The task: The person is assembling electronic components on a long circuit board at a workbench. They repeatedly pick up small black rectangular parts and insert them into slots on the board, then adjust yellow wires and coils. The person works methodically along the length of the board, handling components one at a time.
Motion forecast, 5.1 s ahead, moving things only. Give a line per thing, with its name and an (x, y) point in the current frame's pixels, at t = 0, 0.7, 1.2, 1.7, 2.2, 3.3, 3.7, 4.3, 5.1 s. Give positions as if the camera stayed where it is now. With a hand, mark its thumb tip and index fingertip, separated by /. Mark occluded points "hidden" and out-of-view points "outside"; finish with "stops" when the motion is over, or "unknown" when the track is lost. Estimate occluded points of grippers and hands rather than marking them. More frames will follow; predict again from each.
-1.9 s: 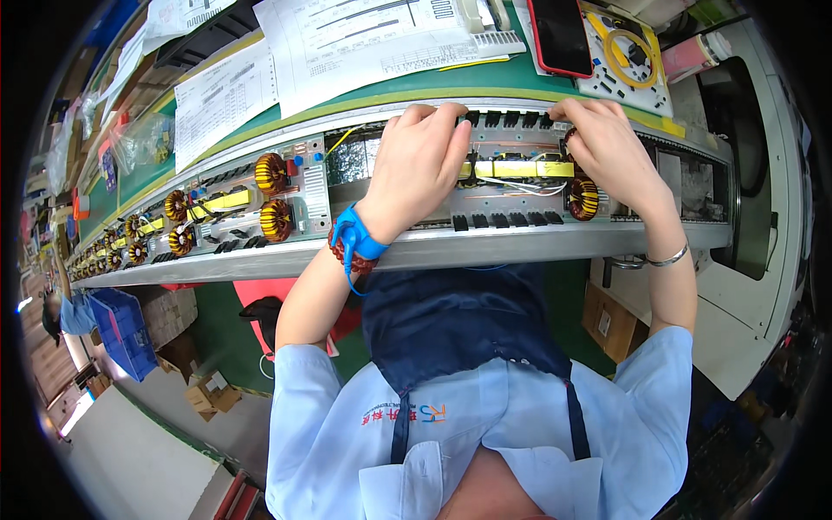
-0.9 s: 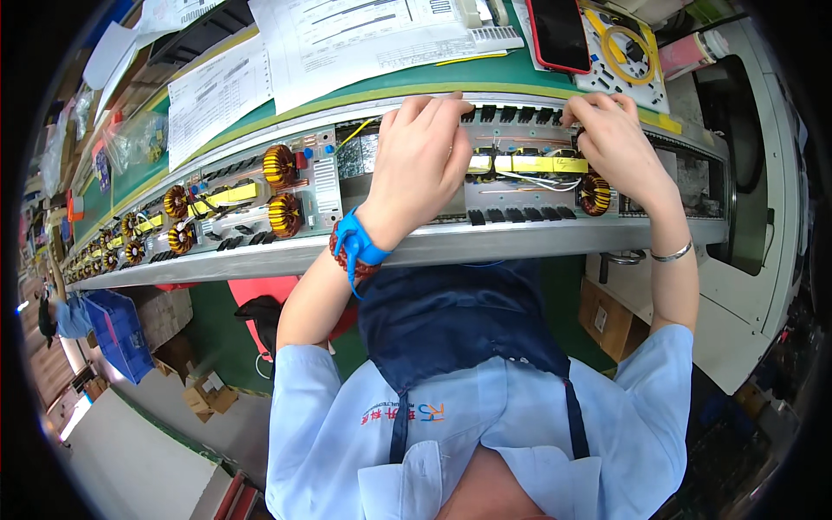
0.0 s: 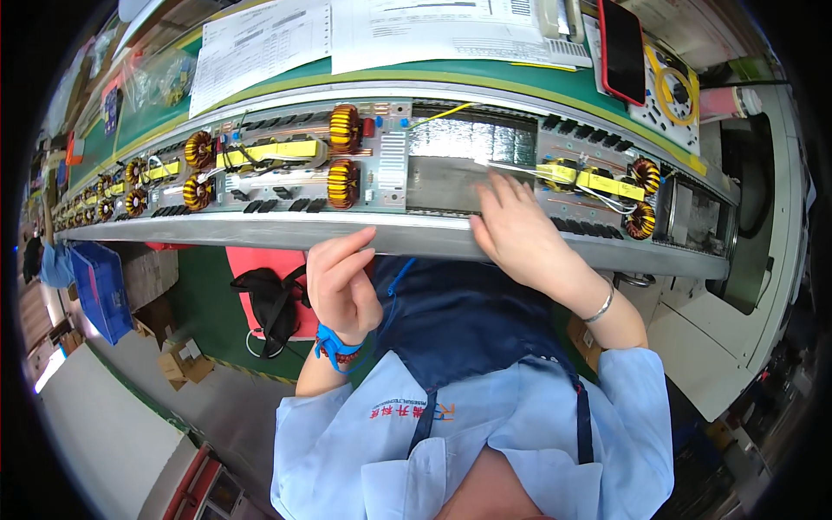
circuit board with yellow transformers and coils: (599, 183) (651, 197) (687, 215) (697, 216) stops
circuit board with yellow transformers and coils: (302, 153) (302, 153) (302, 153) (317, 151) (417, 157) (454, 159) stops
left hand: (356, 261)/(364, 249) (309, 253)/(314, 243) (319, 237)/(311, 206) (362, 225)/(348, 184) (466, 247)/(468, 189) (406, 245)/(421, 223) (409, 249)/(424, 219) (350, 253)/(359, 229) (359, 199)/(362, 170)
right hand: (476, 220)/(486, 187) (580, 213)/(588, 195) (637, 217)/(643, 200) (614, 150)/(617, 131) (561, 181)/(569, 177) (563, 181)/(569, 164) (512, 256)/(508, 241) (494, 268)/(483, 247) (404, 211)/(398, 192)

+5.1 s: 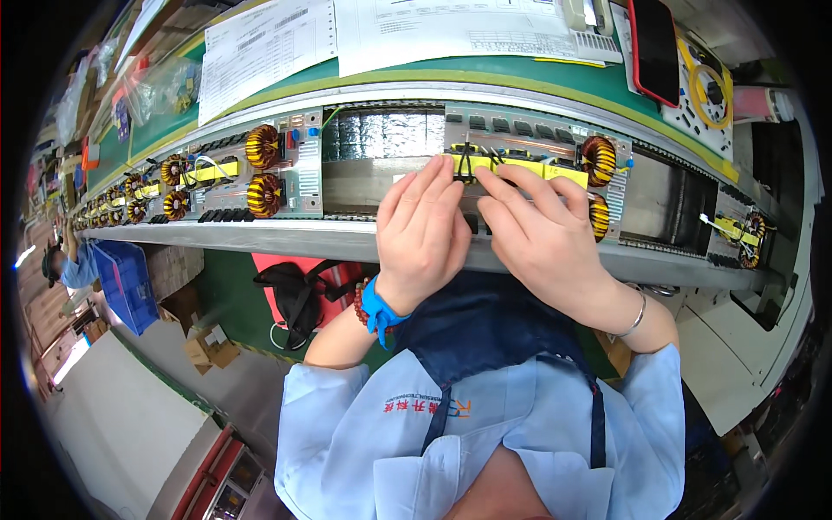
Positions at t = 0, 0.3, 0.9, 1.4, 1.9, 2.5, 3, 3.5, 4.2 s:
circuit board with yellow transformers and coils: (738, 231) (738, 231) (738, 231) (738, 231) (738, 231) (738, 231) (738, 231) (740, 234) (761, 245)
circuit board with yellow transformers and coils: (543, 170) (543, 170) (541, 173) (544, 176) (548, 178) (562, 182) (602, 184) stops
left hand: (449, 209)/(457, 181) (451, 215)/(464, 191) (492, 225)/(502, 213) (487, 226)/(498, 208) (555, 172)/(557, 152) (531, 228)/(536, 222) (525, 231)/(551, 221) (508, 222)/(531, 209) (458, 120)/(475, 113)
right hand: (501, 226)/(497, 207) (492, 223)/(492, 212) (548, 216)/(538, 187) (577, 214)/(569, 181) (571, 211)/(569, 187) (571, 217)/(570, 193) (679, 218)/(693, 197) (695, 215)/(709, 213) (734, 218)/(737, 233)

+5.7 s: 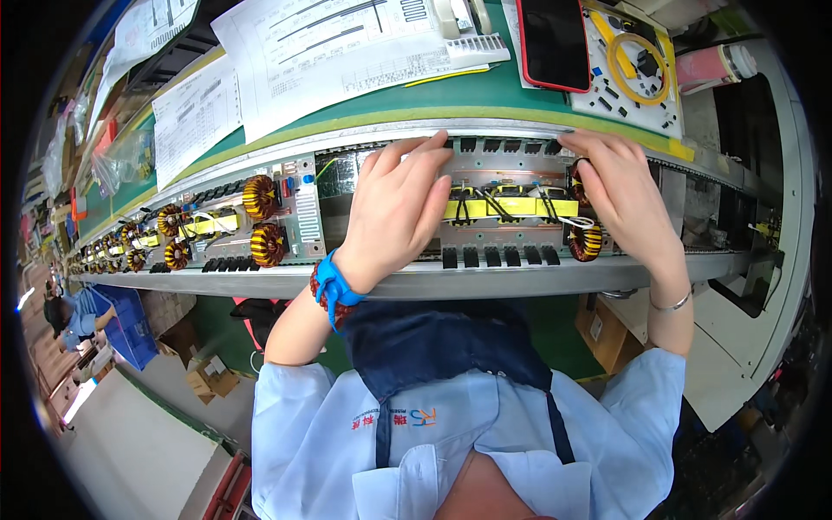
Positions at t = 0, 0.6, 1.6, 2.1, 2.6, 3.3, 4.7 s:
circuit board with yellow transformers and coils: (534, 207) (534, 207) (543, 214) (539, 210) (526, 221) (576, 207) (618, 210)
circuit board with yellow transformers and coils: (229, 224) (229, 224) (229, 224) (229, 224) (229, 224) (229, 224) (297, 221)
left hand: (435, 183)/(450, 153) (475, 182)/(485, 147) (395, 250)/(406, 210) (364, 278)/(366, 252) (347, 288)/(348, 265) (282, 294)/(279, 278) (373, 284)/(357, 246)
right hand: (587, 169)/(573, 142) (578, 167)/(566, 143) (596, 170)/(580, 144) (514, 167)/(501, 144) (465, 290)/(438, 260) (461, 235)/(492, 200) (557, 136)/(561, 127)

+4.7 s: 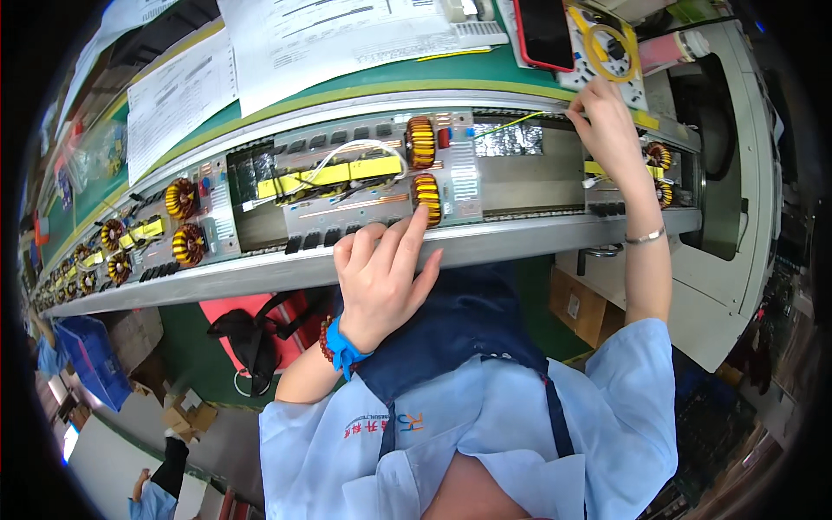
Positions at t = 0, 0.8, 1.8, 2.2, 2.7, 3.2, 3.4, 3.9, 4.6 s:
left hand: (427, 253)/(422, 206) (361, 262)/(373, 241) (312, 277)/(315, 263) (352, 285)/(360, 272) (349, 241)/(345, 219) (374, 175)/(364, 159) (382, 154)/(364, 122) (369, 223)/(365, 215) (355, 227)/(343, 205)
right hand: (574, 114)/(578, 106) (497, 148)/(517, 130) (458, 265)/(436, 249) (431, 280)/(408, 265) (419, 180)/(388, 151) (420, 201)/(406, 174) (419, 201)/(403, 172) (414, 200)/(401, 175) (383, 220)/(366, 196)

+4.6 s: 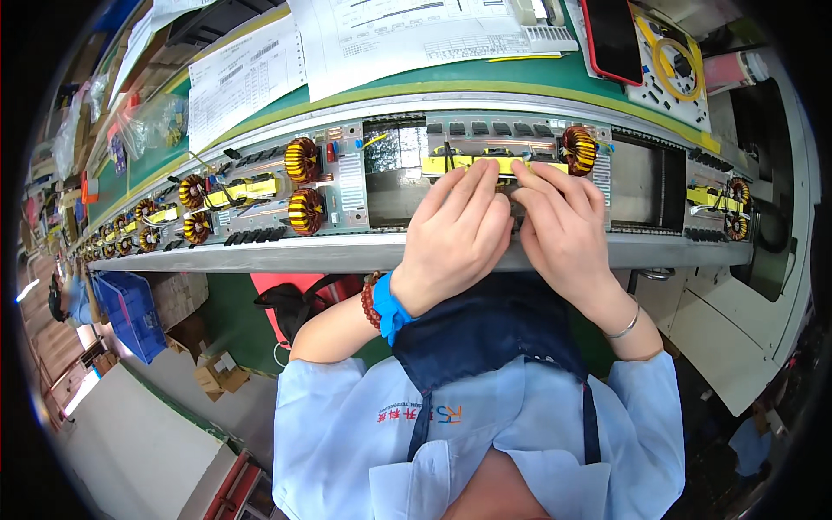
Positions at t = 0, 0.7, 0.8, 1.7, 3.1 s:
left hand: (501, 220)/(499, 197) (443, 208)/(439, 187) (448, 208)/(441, 191) (448, 140)/(461, 130) (469, 143)/(466, 117)
right hand: (528, 218)/(522, 193) (511, 222)/(497, 199) (496, 221)/(487, 198) (543, 133)/(530, 118) (554, 136)/(543, 113)

